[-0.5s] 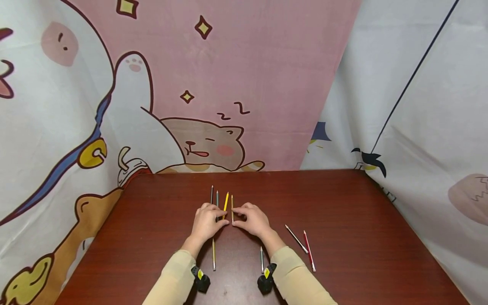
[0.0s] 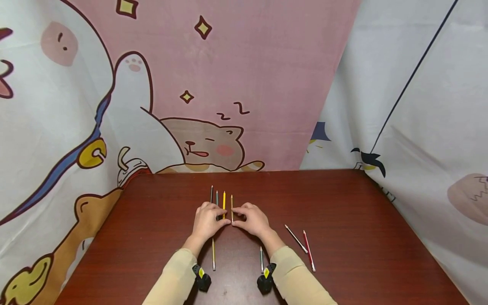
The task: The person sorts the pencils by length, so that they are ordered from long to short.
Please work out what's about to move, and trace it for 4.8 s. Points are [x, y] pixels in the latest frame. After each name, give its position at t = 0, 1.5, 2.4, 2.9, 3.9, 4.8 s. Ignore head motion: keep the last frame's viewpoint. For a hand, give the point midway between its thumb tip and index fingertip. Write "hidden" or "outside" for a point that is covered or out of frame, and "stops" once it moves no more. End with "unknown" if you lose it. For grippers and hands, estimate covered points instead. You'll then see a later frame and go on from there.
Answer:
left hand: [233, 217] [222, 213] [221, 222] [224, 223] [223, 221] [218, 222]
right hand: [237, 217] [237, 217] [253, 225] [263, 227] [279, 228] [304, 232]

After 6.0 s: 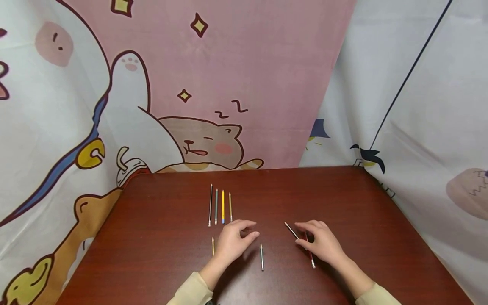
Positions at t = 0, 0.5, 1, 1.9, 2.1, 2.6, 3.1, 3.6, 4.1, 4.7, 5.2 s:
red pencil: [310, 252] [310, 252] [310, 252] [310, 252] [313, 249] [312, 246] [313, 247] [309, 245] [305, 244] stops
short black pencil: [294, 233] [294, 233] [295, 232] [297, 224] [297, 223] [297, 220] [299, 218] [300, 214] [301, 213] stops
left hand: [263, 230] [276, 233] [291, 241] [313, 251] [315, 250] [319, 250] [322, 250] [316, 247] [314, 245] [309, 244] [308, 245]
right hand: [302, 234] [298, 234] [297, 232] [297, 223] [297, 221] [298, 217] [299, 215] [301, 214] [304, 213] [307, 213] [311, 213]

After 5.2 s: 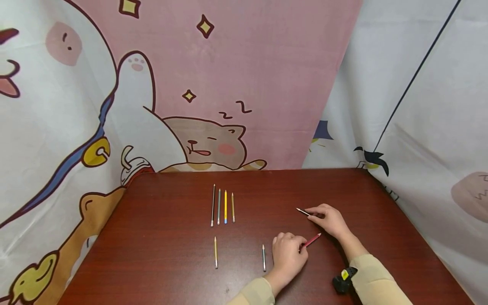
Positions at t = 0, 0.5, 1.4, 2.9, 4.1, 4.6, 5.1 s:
red pencil: [310, 241] [304, 234] [284, 217] [260, 204] [240, 203] stops
short black pencil: [306, 213] [308, 213] [309, 215] [285, 214] [264, 211] [258, 210] [257, 210]
left hand: [310, 246] [305, 237] [286, 222] [261, 211] [244, 208] stops
right hand: [314, 215] [315, 214] [317, 217] [290, 214] [269, 211] [264, 209] [262, 208]

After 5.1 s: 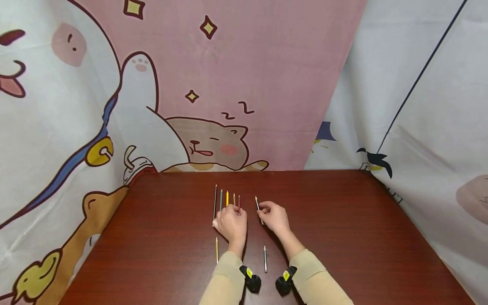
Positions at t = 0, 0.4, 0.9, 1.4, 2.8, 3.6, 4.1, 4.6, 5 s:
short black pencil: [259, 211] [259, 210] [259, 210] [256, 210] [250, 207] stops
left hand: [244, 211] [245, 211] [245, 210] [244, 207] [235, 205] [234, 206] [231, 205] [230, 208] [227, 210]
right hand: [264, 209] [264, 209] [264, 209] [262, 209] [255, 208] [254, 210] [255, 214] stops

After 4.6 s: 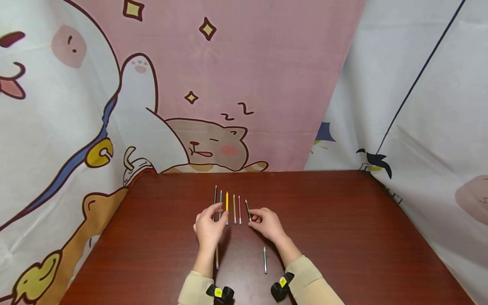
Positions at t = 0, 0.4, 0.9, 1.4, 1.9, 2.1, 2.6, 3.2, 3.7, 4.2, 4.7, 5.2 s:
thin yellow pencil: [217, 257] [217, 257] [217, 257] [217, 257] [217, 257] [217, 257] [217, 257] [217, 257] [217, 252] [219, 251] [218, 249] [216, 246]
short green pencil: [265, 259] [265, 259] [265, 259] [265, 259] [265, 259] [265, 259] [265, 259] [265, 259] [265, 258] [263, 258] [262, 254] [266, 248]
left hand: [229, 209] [226, 211] [223, 214] [222, 219] [219, 226] [219, 230] [222, 240] [223, 247] [227, 250] [228, 249] [226, 247] [222, 247]
right hand: [254, 219] [252, 218] [250, 218] [251, 218] [261, 221] [266, 223] [276, 236] [276, 254] [272, 259] [270, 259] [272, 254] [270, 251]

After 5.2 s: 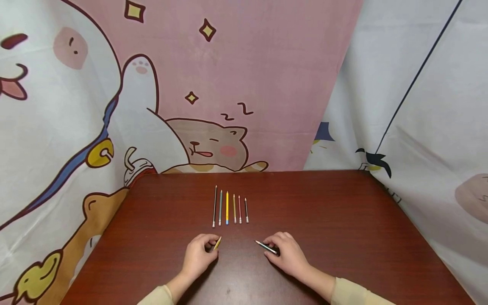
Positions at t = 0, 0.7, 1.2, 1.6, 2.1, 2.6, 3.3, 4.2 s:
thin yellow pencil: [217, 245] [217, 246] [218, 243] [221, 238] [228, 230] [238, 217] [245, 209] [248, 208]
short green pencil: [266, 247] [265, 246] [264, 244] [265, 241] [266, 236] [268, 227] [270, 218] [273, 214]
left hand: [222, 246] [220, 248] [220, 246] [223, 243] [232, 234] [242, 222] [251, 210] [254, 207]
right hand: [271, 250] [273, 249] [272, 248] [274, 246] [275, 241] [276, 232] [278, 223] [281, 219]

